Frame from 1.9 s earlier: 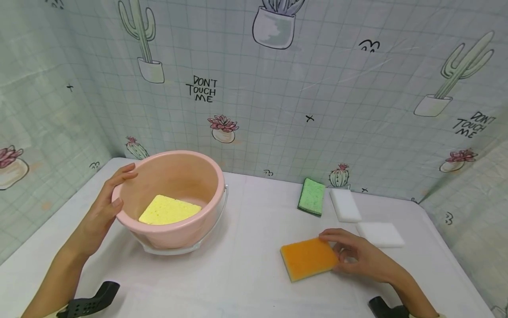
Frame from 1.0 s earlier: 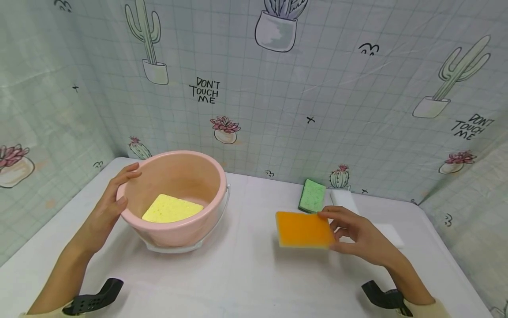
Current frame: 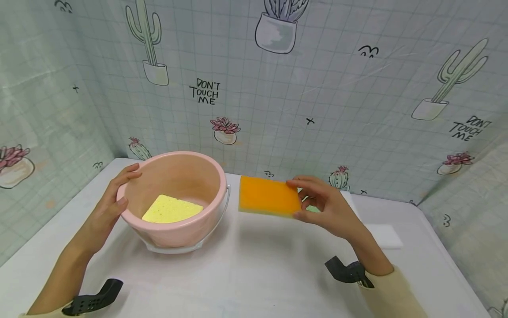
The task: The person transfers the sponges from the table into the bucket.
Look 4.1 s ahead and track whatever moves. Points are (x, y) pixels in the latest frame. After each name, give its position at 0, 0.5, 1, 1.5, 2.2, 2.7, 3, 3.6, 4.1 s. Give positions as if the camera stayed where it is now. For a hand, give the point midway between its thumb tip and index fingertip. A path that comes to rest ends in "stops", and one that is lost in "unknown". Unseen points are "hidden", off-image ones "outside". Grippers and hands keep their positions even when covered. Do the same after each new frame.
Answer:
orange sponge: (270, 197) (244, 186) (208, 182) (186, 186) (171, 199) (171, 201) (171, 202) (173, 206) (176, 208)
right hand: (290, 201) (264, 189) (232, 185) (206, 187) (183, 195) (179, 198) (176, 195) (184, 187) (188, 186)

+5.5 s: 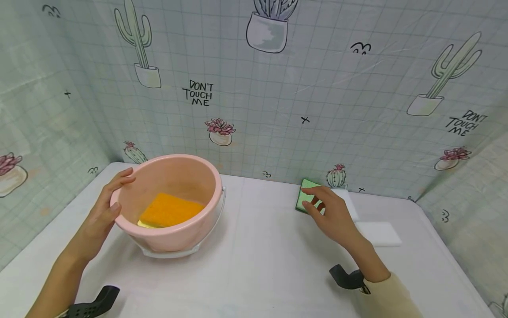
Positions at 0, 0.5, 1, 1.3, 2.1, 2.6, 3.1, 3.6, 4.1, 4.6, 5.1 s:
white sponge: (347, 202) (347, 202) (347, 202) (347, 202) (342, 204) (343, 205) (350, 196) (350, 191) (345, 192) (323, 182) (301, 172)
right hand: (301, 199) (328, 203) (340, 203) (342, 203) (346, 209) (348, 212) (356, 205) (357, 198) (352, 196) (332, 186) (311, 176)

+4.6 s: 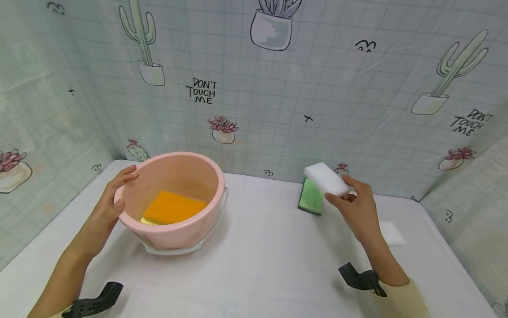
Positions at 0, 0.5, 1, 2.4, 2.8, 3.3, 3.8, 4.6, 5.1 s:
white sponge: (327, 180) (305, 170) (283, 162) (207, 159) (191, 167) (191, 171) (193, 196) stops
right hand: (335, 184) (314, 174) (291, 168) (221, 157) (202, 167) (198, 172) (196, 174) (245, 176) (292, 190)

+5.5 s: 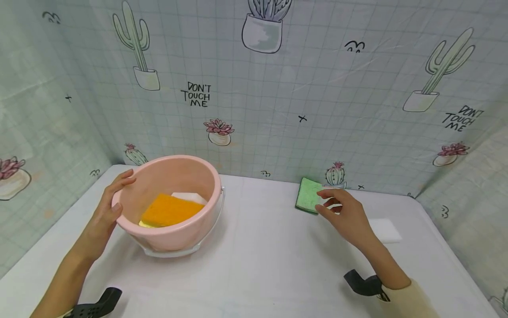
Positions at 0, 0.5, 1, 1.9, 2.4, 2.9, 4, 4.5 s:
white sponge: (383, 230) (383, 230) (383, 230) (383, 230) (375, 229) (371, 230) (366, 223) (353, 209)
right hand: (317, 202) (348, 212) (365, 220) (382, 228) (382, 228) (379, 231) (379, 229) (369, 215)

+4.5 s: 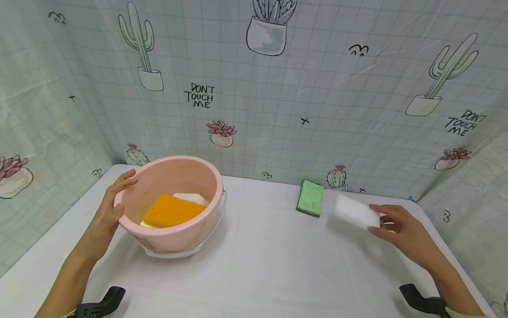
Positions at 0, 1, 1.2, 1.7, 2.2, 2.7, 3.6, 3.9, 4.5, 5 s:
white sponge: (356, 213) (308, 187) (299, 182) (272, 174) (246, 166) (210, 168) (185, 181) (187, 182) (188, 188) (188, 190)
right hand: (370, 218) (322, 195) (312, 191) (287, 181) (260, 173) (224, 173) (193, 182) (192, 184) (190, 188) (199, 185)

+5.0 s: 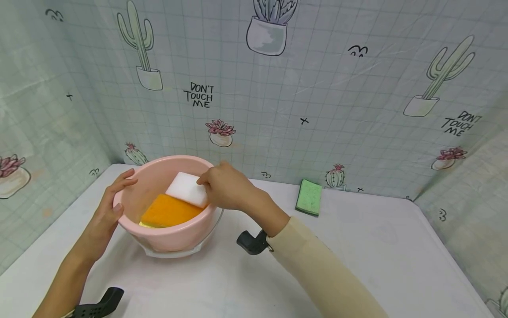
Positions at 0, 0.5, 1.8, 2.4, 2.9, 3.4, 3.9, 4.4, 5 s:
right hand: (199, 185) (201, 185) (273, 189) (296, 193) (302, 196) (313, 201) (313, 205) (318, 208) (311, 198)

